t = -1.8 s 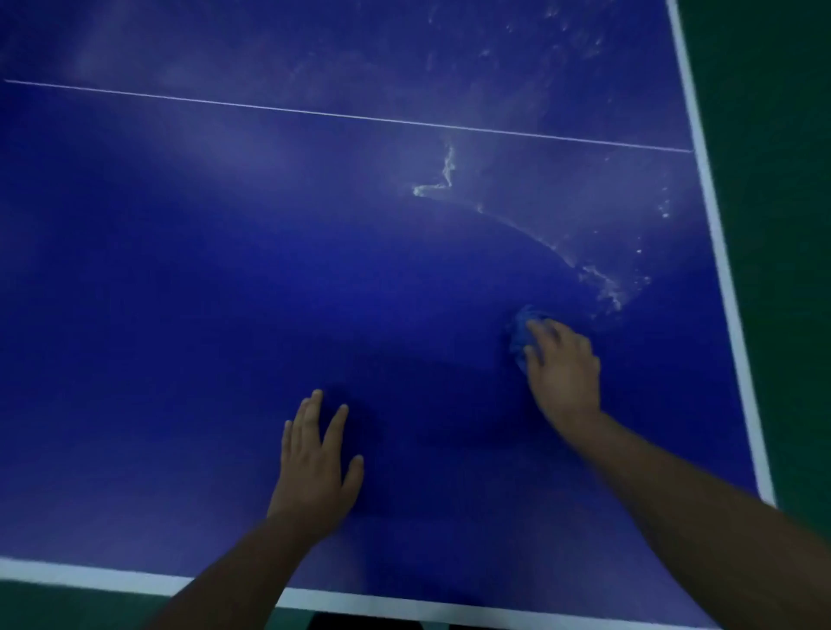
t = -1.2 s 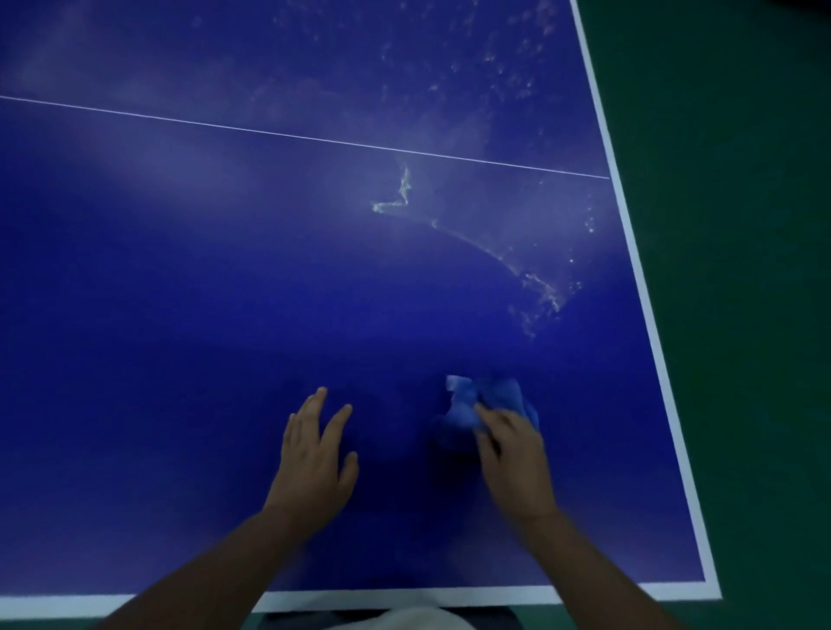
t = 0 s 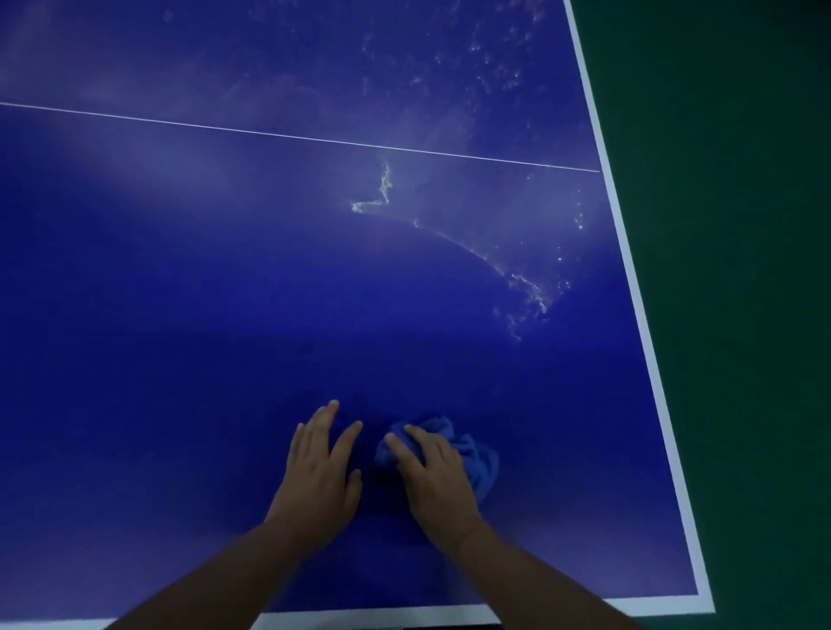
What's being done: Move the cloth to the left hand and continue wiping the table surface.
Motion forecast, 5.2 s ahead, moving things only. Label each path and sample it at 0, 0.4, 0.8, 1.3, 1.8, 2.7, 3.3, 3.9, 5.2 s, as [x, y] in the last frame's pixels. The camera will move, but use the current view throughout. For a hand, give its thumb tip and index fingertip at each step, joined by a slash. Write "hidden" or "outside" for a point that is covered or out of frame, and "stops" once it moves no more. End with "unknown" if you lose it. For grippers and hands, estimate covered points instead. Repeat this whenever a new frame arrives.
blue cloth: [438, 456] [479, 363] [627, 263] [561, 301] [501, 341] [504, 268] [326, 243] [305, 224] [463, 224]
left hand: [354, 473]/[353, 427] [415, 428]/[403, 393] [502, 371]/[477, 327] [510, 357]/[469, 324] [448, 351]/[425, 308] [332, 270]/[274, 201] [314, 281]/[265, 200] [312, 253]/[237, 196] [344, 295]/[302, 210]
right hand: [401, 476]/[394, 433] [452, 374]/[446, 353] [615, 246]/[616, 239] [538, 305]/[530, 288] [480, 352]/[469, 338] [488, 248]/[493, 239] [289, 253]/[287, 229] [268, 224]/[263, 217] [448, 205]/[454, 203]

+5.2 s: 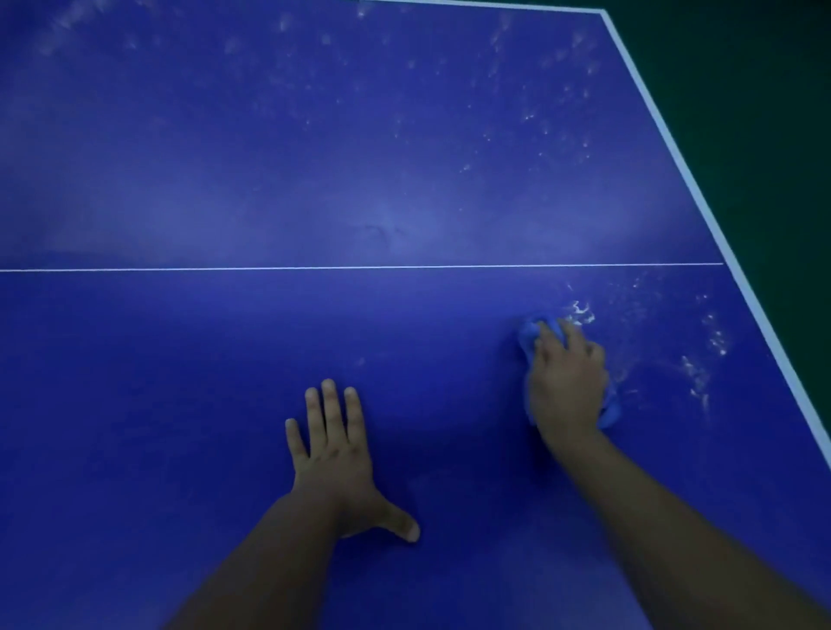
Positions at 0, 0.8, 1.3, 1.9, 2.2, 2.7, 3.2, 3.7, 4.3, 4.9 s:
blue cloth: [566, 372] [367, 338] [527, 350] [527, 312] [462, 595] [487, 587] [604, 458] [728, 378] [741, 337] [641, 346]
left hand: [426, 534]/[347, 388] [419, 540]/[318, 407] outside/[283, 497] outside/[287, 492] outside/[286, 492] [362, 586]/[330, 505] [495, 562]/[466, 490] [634, 499]/[561, 444] [627, 488]/[570, 434] [536, 438]/[477, 393]
right hand: [544, 349]/[544, 335] [321, 356]/[318, 337] [492, 326]/[497, 314] [495, 291]/[500, 278] outside/[387, 629] [438, 607]/[423, 566] [566, 444]/[563, 417] [691, 360]/[682, 343] [733, 309]/[711, 298] [607, 334]/[595, 312]

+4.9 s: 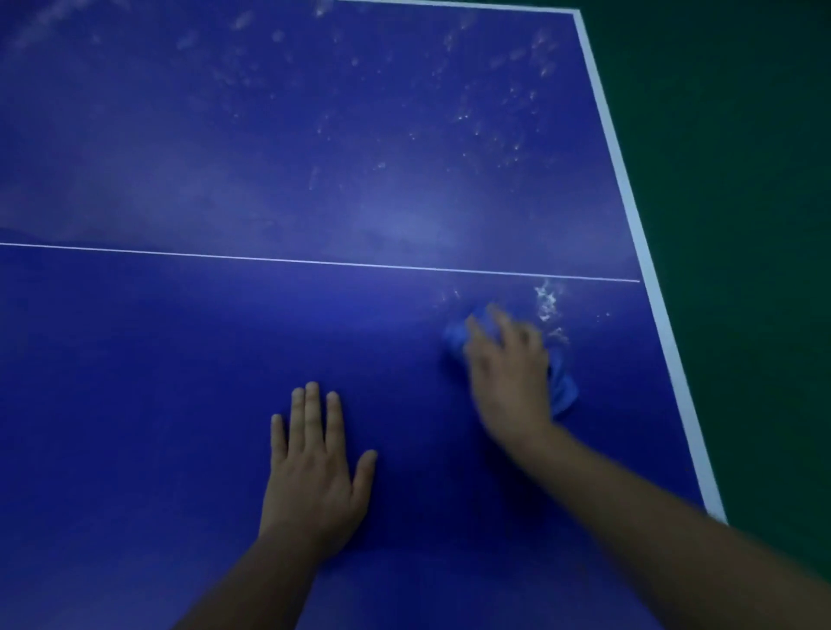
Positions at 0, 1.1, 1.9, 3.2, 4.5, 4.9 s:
blue cloth: [510, 361] [492, 327] [492, 367] [387, 579] outside outside
left hand: [369, 446]/[324, 393] [372, 445]/[336, 388] [396, 459]/[354, 405] outside outside outside
right hand: [471, 345]/[473, 321] [466, 302]/[469, 289] [453, 366]/[442, 344] [346, 628]/[323, 597] outside outside

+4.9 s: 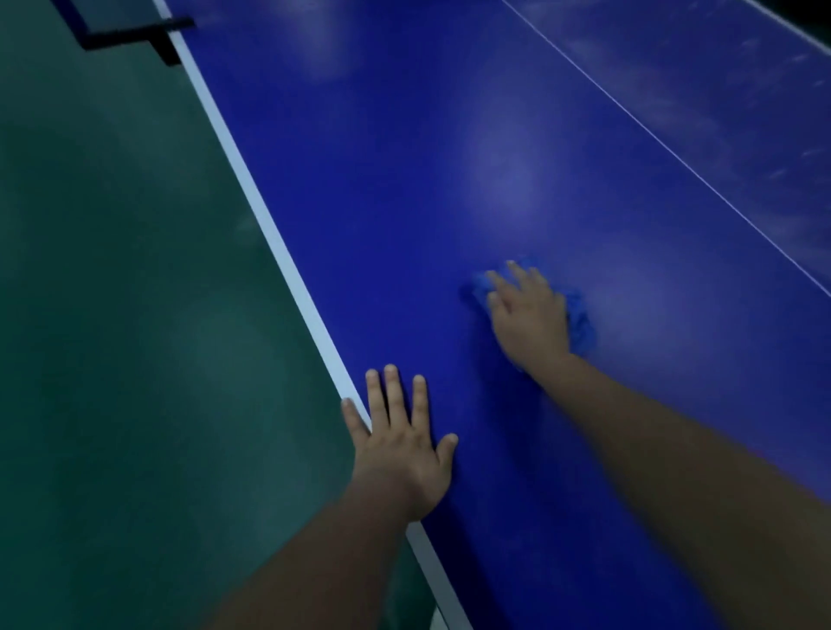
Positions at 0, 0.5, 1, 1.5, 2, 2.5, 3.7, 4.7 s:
blue cloth: [534, 310] [471, 262] [497, 503] outside outside outside outside outside
left hand: [450, 423]/[413, 370] [449, 420]/[402, 367] [431, 584]/[363, 530] outside outside outside outside outside
right hand: [491, 294]/[490, 272] [430, 260]/[424, 242] [504, 567]/[466, 560] outside outside [820, 563]/[804, 522] outside outside/[748, 597]

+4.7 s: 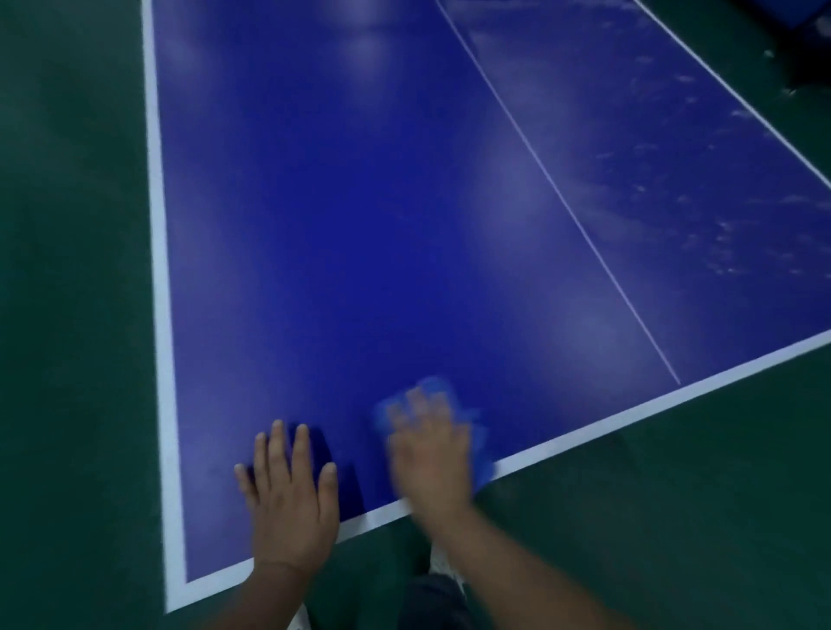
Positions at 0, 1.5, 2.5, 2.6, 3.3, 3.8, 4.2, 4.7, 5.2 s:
blue cloth: [434, 435] [613, 348] [656, 355] [698, 335] [734, 293] [623, 311] [605, 320] [630, 248] [626, 192]
left hand: [326, 463]/[302, 436] [527, 362]/[499, 335] [559, 350]/[533, 320] [569, 359]/[544, 330] [605, 363]/[573, 334] [561, 328]/[520, 313] [536, 300]/[505, 285] [492, 230]/[466, 216] [495, 195]/[467, 178]
right hand: [400, 441]/[399, 411] [590, 344]/[580, 329] [627, 364]/[620, 339] [674, 327]/[662, 315] [717, 279]/[702, 271] [602, 323]/[587, 302] [588, 334]/[569, 313] [610, 241]/[604, 229] [609, 176]/[608, 178]

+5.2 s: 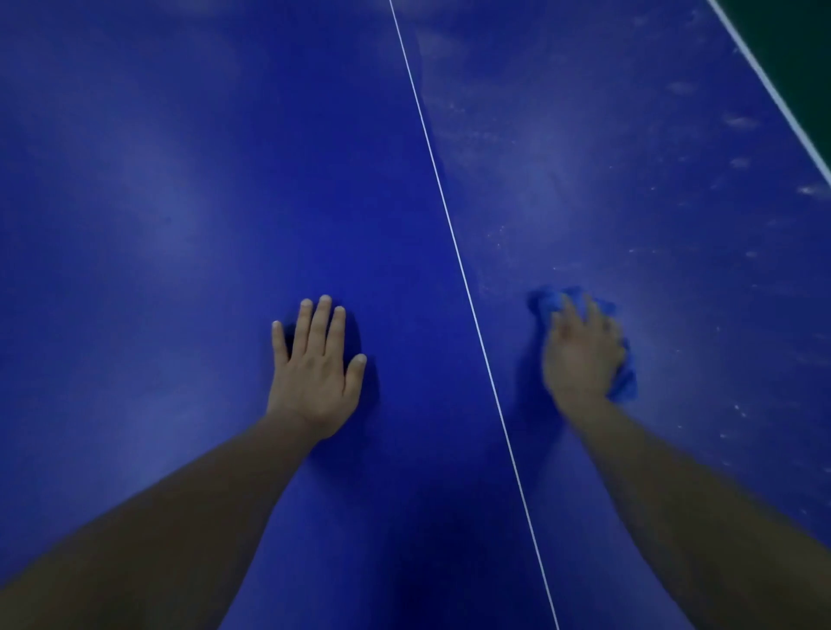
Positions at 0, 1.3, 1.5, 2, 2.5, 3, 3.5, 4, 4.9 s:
blue cloth: [586, 342] [557, 259] [440, 273] [497, 243] [623, 221] [473, 267] [561, 253] [476, 311] [447, 315]
left hand: [358, 353]/[332, 309] [425, 332]/[370, 271] [417, 327]/[370, 285] [410, 323]/[370, 286] [408, 325]/[368, 285] [409, 322]/[368, 281] [413, 319]/[370, 273] [385, 328]/[356, 273] [366, 455]/[339, 409]
right hand: [561, 317]/[567, 305] [533, 232]/[542, 222] [401, 268]/[402, 250] [467, 221]/[474, 209] [614, 197]/[620, 200] [448, 262]/[445, 243] [542, 226]/[545, 212] [447, 328]/[431, 312] [411, 318]/[405, 295]

